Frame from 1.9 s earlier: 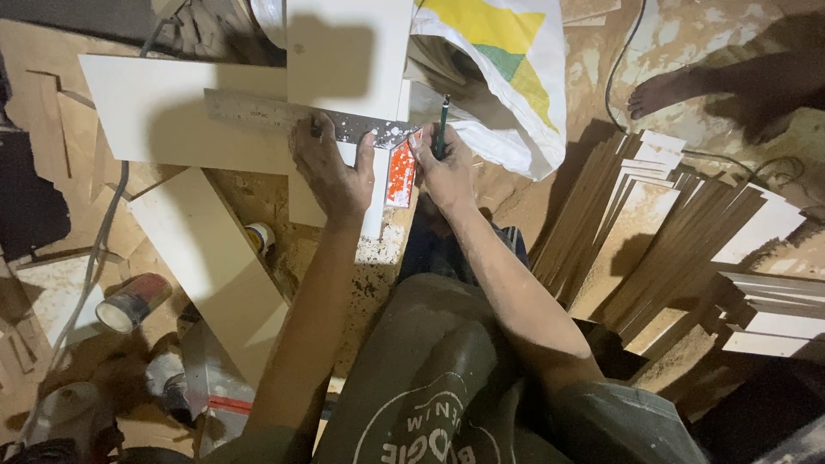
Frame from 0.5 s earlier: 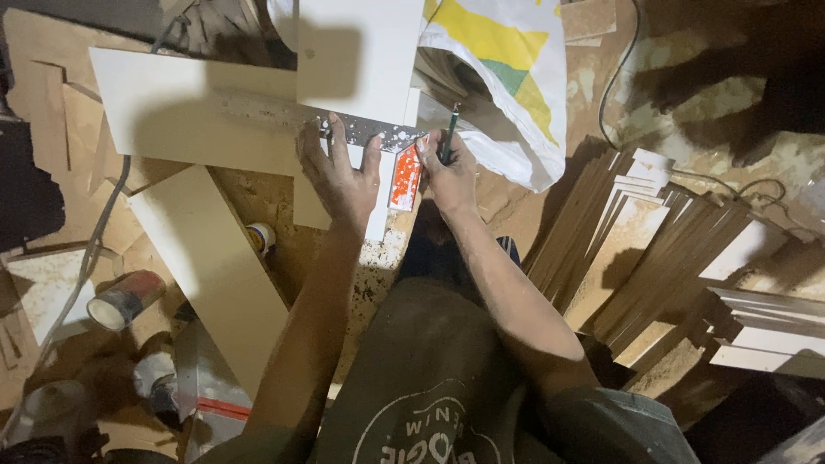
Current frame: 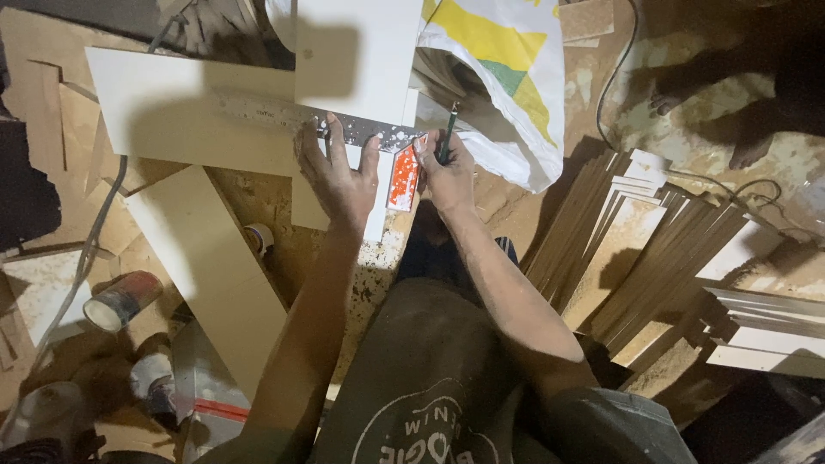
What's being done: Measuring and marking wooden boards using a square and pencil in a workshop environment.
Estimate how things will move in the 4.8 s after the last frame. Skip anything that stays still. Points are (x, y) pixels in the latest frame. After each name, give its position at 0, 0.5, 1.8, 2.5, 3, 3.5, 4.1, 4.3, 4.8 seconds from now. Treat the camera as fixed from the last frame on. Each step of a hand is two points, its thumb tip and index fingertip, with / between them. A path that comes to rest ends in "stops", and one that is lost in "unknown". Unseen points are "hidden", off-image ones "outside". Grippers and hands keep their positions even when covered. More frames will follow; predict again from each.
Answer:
metal try square with orange handle: (353, 130) (348, 129) (304, 126) (314, 127) (338, 128) (447, 80) (368, 175) stops
dark green pencil: (449, 133) (446, 125) (381, 97) (441, 96) (443, 128) (552, 134) (448, 181) stops
white board with a small spot: (353, 88) (350, 85) (335, 84) (337, 96) (345, 90) (355, 118) (372, 140) stops
left hand: (374, 138)/(335, 115) (373, 137)/(331, 116) (368, 141)/(325, 117) (370, 142)/(326, 118) (362, 140)/(314, 117) (403, 176)/(317, 127) (363, 190)/(328, 170) (382, 177)/(350, 157) (380, 177)/(344, 155)
right hand: (417, 142)/(424, 141) (414, 139)/(427, 142) (357, 103)/(359, 103) (433, 98)/(443, 119) (426, 139)/(431, 149) (524, 131)/(522, 142) (430, 188)/(429, 195) (433, 179)/(431, 190) (430, 181)/(429, 194)

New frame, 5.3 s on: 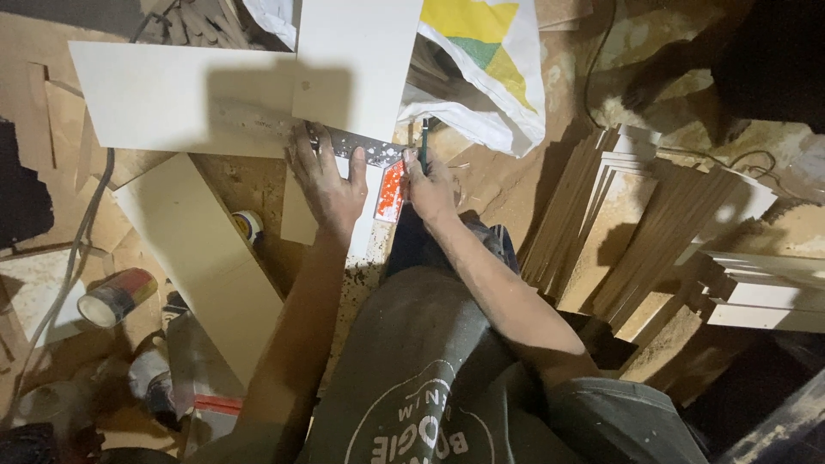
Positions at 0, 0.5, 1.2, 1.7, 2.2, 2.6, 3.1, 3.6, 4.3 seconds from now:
metal try square with orange handle: (343, 143) (341, 140) (341, 141) (324, 139) (323, 140) (322, 138) (319, 140) (433, 97) (490, 108)
dark green pencil: (424, 144) (425, 142) (425, 141) (412, 94) (360, 100) (402, 100) (414, 147) (530, 159) (557, 167)
white board with a small spot: (348, 111) (346, 107) (347, 110) (333, 114) (333, 109) (331, 112) (328, 122) (345, 135) (253, 189)
left hand: (360, 148)/(325, 124) (363, 151)/(325, 130) (371, 147)/(318, 122) (369, 152)/(315, 127) (366, 154)/(314, 124) (367, 148)/(315, 123) (358, 155)/(309, 128) (336, 170)/(292, 169) (231, 257)/(251, 274)
right hand: (411, 146)/(408, 162) (409, 145)/(407, 157) (403, 149)/(407, 155) (401, 88)/(400, 108) (344, 102)/(352, 106) (389, 107)/(401, 108) (403, 148)/(410, 149) (496, 152)/(498, 152) (532, 176)/(536, 184)

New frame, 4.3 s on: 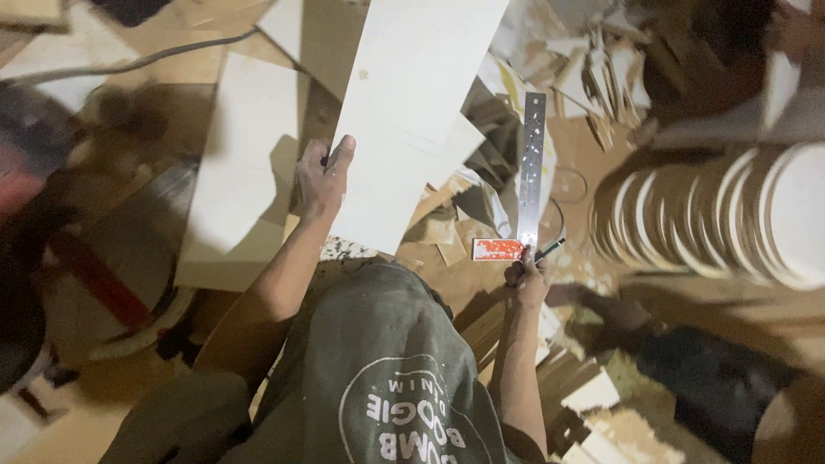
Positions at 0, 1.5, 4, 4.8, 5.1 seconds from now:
metal try square with orange handle: (530, 193) (426, 186) hidden hidden hidden
dark green pencil: (547, 251) (482, 226) hidden hidden hidden
white board with a small spot: (402, 116) (250, 171) outside outside outside
stack of white boards: (242, 174) (242, 174) outside outside outside
left hand: (345, 141)/(329, 167) (223, 186)/(160, 192) outside outside outside
right hand: (528, 249)/(527, 256) (466, 231)/(468, 231) (245, 351)/(262, 344) outside outside

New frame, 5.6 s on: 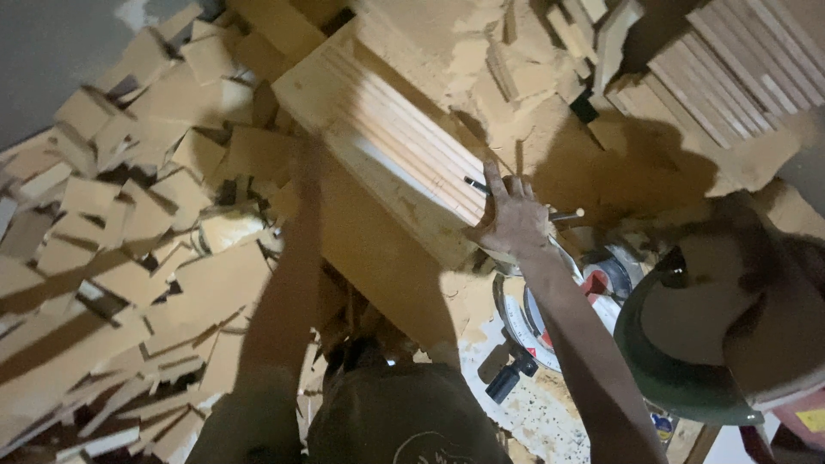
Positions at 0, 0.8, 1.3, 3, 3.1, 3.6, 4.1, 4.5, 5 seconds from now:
dark green pencil: (478, 187) (559, 253) (565, 257) (577, 421) (594, 451) outside hidden hidden hidden
white board with a small spot: (393, 180) (444, 185) (438, 194) (503, 390) (505, 415) outside outside outside outside
stack of white boards: (406, 142) (457, 160) (455, 167) (502, 343) (509, 370) outside outside outside (819, 434)
left hand: (330, 134)/(334, 145) (342, 75)/(366, 76) (328, 82)/(360, 83) unknown
right hand: (466, 233)/(488, 160) (504, 248)/(547, 227) (512, 259)/(533, 243) (549, 423)/(566, 399) (568, 451)/(578, 426) outside outside outside outside

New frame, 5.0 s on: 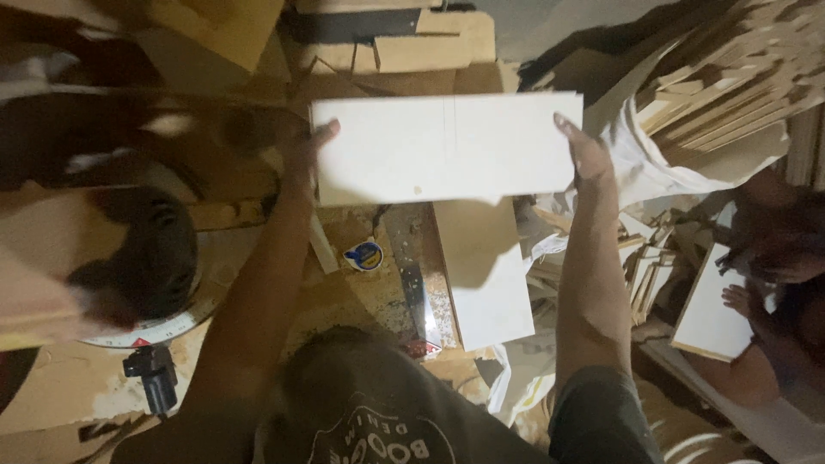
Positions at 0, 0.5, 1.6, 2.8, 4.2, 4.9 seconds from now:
dark green pencil: hidden hidden hidden (286, 377) (286, 419) outside
white board with a small spot: (446, 147) (438, 125) (437, 133) stops
stack of white boards: (446, 147) (438, 129) (437, 140) stops
blue and yellow tape measure: (365, 255) (365, 255) (353, 256) (312, 377) (259, 405) (293, 448)
left hand: (336, 105)/(319, 109) (320, 100)/(319, 100) (321, 300)/(299, 279) (316, 351)/(304, 333) (295, 390)/(292, 354) (312, 416)/(326, 401)
right hand: (532, 109)/(539, 117) (550, 90)/(544, 92) (350, 273)/(359, 242) (313, 399)/(309, 395) (275, 430)/(279, 432) outside/(302, 444)

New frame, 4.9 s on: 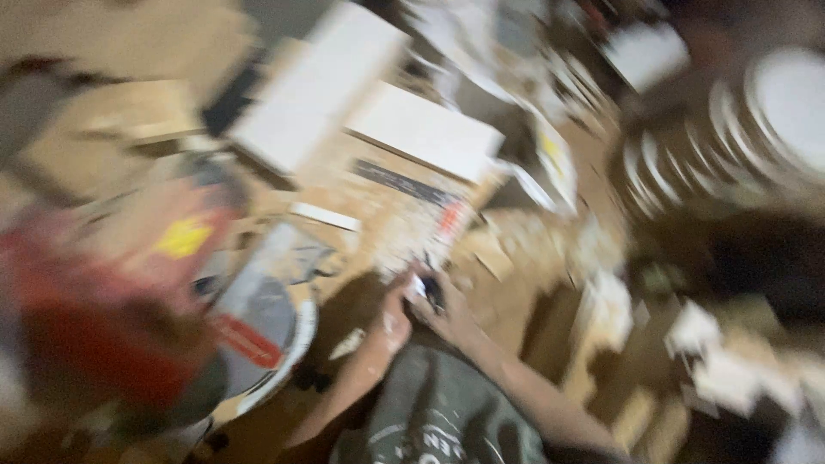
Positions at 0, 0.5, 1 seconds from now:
dark green pencil: (494, 337) (558, 359) (701, 292)
blue and yellow tape measure: (423, 289) (567, 348) (650, 291)
left hand: (416, 268)/(421, 264) (336, 151)/(341, 137) (540, 285)/(530, 282)
right hand: (411, 296)/(420, 273) (542, 344)/(531, 335) (694, 280)/(681, 273)

